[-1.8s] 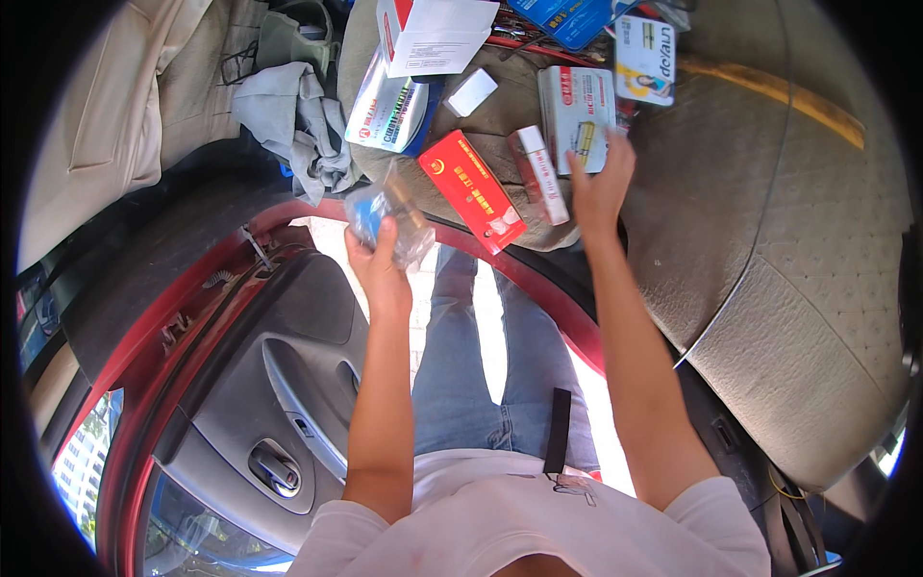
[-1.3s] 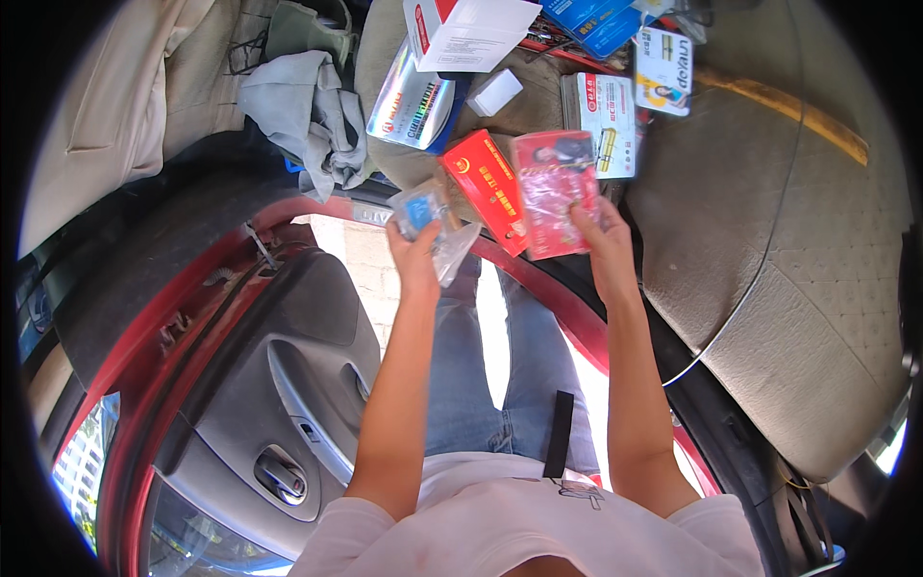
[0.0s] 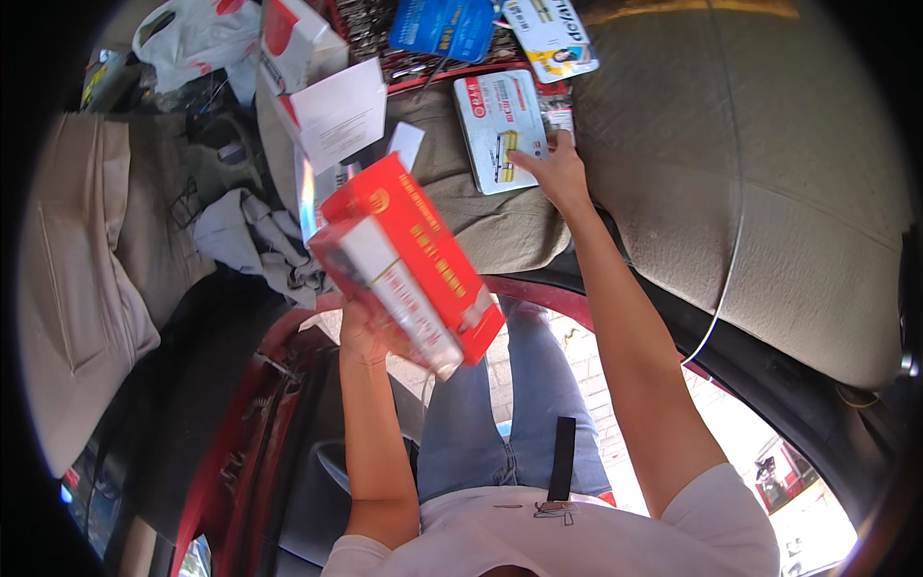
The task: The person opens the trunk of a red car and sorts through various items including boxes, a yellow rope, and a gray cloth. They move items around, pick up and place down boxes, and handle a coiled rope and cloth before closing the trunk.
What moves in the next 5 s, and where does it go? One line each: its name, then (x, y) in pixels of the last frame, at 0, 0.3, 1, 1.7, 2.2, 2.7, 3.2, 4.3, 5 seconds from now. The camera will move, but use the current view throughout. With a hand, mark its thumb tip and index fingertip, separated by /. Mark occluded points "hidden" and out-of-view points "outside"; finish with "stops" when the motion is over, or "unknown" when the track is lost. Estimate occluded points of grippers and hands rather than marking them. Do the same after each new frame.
small clear packet with blue card and lock parts: (405, 250) (379, 248) hidden hidden hidden (703, 518) (798, 450) (894, 240) hidden
shrink-wrapped red box with man's portrait: (387, 296) (423, 287) (413, 446) outside (504, 560) (691, 510) (789, 446) (898, 230) hidden
long red box with gold lettering: (423, 252) (456, 173) (444, 377) (510, 538) (514, 514) (700, 469) (795, 417) (891, 225) (874, 147)
closed white tin with lock cylinder picture: (502, 130) (506, 113) (603, 380) (609, 460) (574, 188) (574, 188) hidden hidden hidden
left hand: (357, 287)/(378, 247) (449, 283)/(409, 208) (380, 413)/(417, 371) outside/(541, 571) (503, 549)/(527, 525) (700, 528)/(709, 498) (803, 450)/(801, 437) (897, 235)/(892, 226) unknown
right hand: (511, 153)/(550, 139) (500, 169)/(518, 165) (622, 440)/(634, 361) (634, 500)/(629, 473) (586, 294)/(601, 258) (718, 550)/(736, 510) (796, 465)/(797, 444) unknown

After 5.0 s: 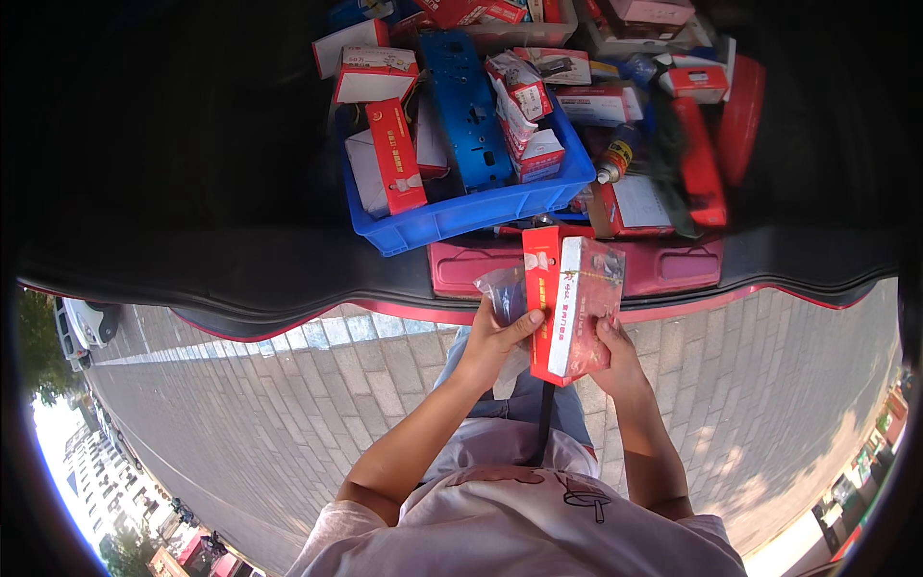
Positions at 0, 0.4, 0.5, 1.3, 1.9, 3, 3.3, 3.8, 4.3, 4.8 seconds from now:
small clear packet with blue card and lock parts: (503, 296) (421, 122) hidden hidden hidden hidden hidden hidden hidden hidden
shrink-wrapped red box with man's portrait: (586, 306) (484, 124) (469, 128) (463, 158) stops
long red box with gold lettering: (542, 300) (452, 96) (447, 104) (494, 133) stops
blue and white lock cylinder box: hidden outside outside outside outside (573, 15) stops
squarish red box with white side label: (469, 9) (469, 9) (469, 9) (469, 9) (469, 9) (441, 6) (462, 13) outside outside outside
left hand: (536, 305)/(520, 277) (441, 119)/(431, 107) (451, 119)/(435, 103) (325, 96)/(335, 106) (328, 95)/(344, 102) (323, 100)/(338, 107) (328, 95)/(340, 103) (327, 104)/(340, 112) (307, 155)/(313, 149) (329, 187)/(332, 188)
right hand: (594, 315)/(582, 292) (471, 120)/(472, 96) (460, 130)/(467, 93) outside outside (426, 1)/outside (446, 2)/outside outside (446, 52)/(450, 33) (476, 139)/(480, 118)

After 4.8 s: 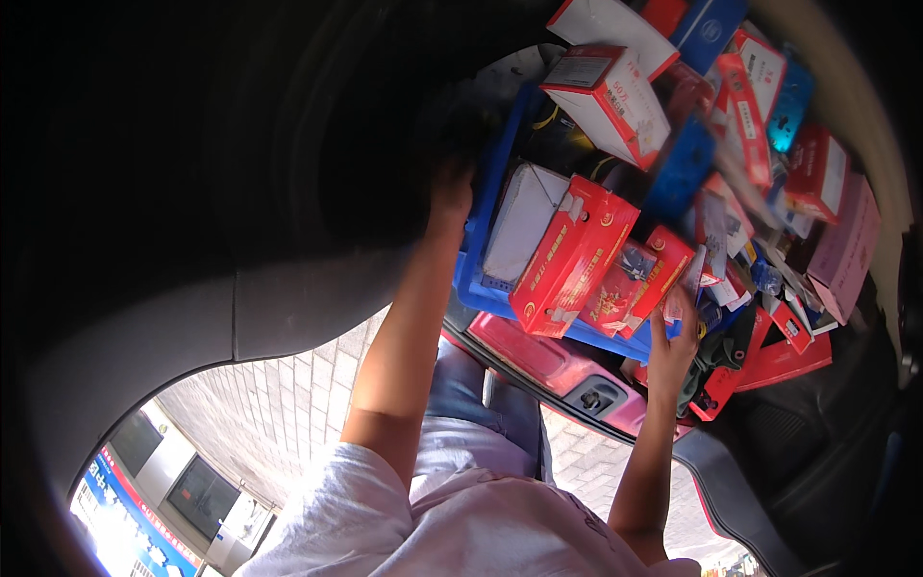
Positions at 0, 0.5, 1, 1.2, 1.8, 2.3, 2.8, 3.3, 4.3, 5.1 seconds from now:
open white tin with gold interior: hidden hidden (456, 117) (443, 92) (691, 435) (676, 434) (690, 420) (696, 376) (701, 340) (681, 353)
large clear plastic bag: hidden hidden hidden hidden hidden (590, 354) (533, 422) (537, 377) (551, 420) (514, 437)
brass lock cylinder with keys and blue case: hidden hidden hidden hidden (689, 388) (666, 419) (685, 410) (686, 363) (699, 319) (683, 348)
left hand: (453, 159)/(451, 153) (477, 107)/(465, 87) (457, 92)/(449, 71) (454, 66)/(446, 40) (681, 332)/(669, 265) (628, 428)/(619, 425) (508, 400)/(508, 398) (525, 371)/(532, 335) (467, 418)/(485, 405) (454, 465)/(466, 457)
right hand: (659, 308)/(678, 287) (660, 312)/(676, 291) (683, 318)/(695, 299) (691, 346)/(705, 325) (672, 475)/(680, 404) (672, 468)/(676, 430) (697, 453)/(695, 419) (692, 399)/(696, 372) (675, 327)/(709, 307) (668, 355)/(694, 336)

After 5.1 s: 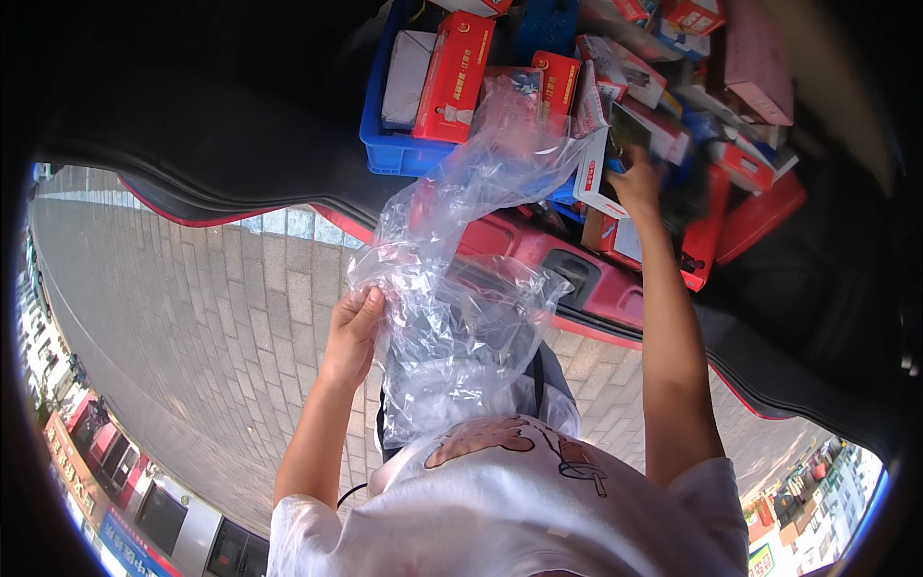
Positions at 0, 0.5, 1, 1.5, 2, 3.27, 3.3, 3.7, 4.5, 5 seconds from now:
open white tin with gold interior: (613, 159) (627, 164) (596, 163) (582, 173) (620, 225) (641, 236) stops
large clear plastic bag: (454, 281) (518, 195) (469, 193) (498, 209) (498, 209) (472, 256) (469, 264) (476, 264) (431, 303) (497, 347)
brass lock cylinder with keys and blue case: (617, 162) (644, 173) (587, 181) (633, 206) (699, 306) (617, 319) (615, 329) (606, 364) (554, 354) (519, 400)
left hand: (374, 295)/(391, 293) (426, 293)/(417, 280) (547, 218)/(519, 196) (579, 172)/(564, 148) (636, 224)/(619, 200) (549, 313)/(547, 302) (543, 313)/(538, 304) (511, 288)/(510, 297) (559, 419)/(539, 415) (443, 476)/(449, 472)
right hand: (603, 171)/(623, 148) (623, 180)/(631, 158) (574, 205)/(601, 178) (621, 205)/(627, 188) (695, 313)/(696, 286) (601, 344)/(606, 299) (595, 354)/(602, 310) (588, 386)/(593, 347) (550, 355)/(535, 340) (583, 435)/(599, 390)

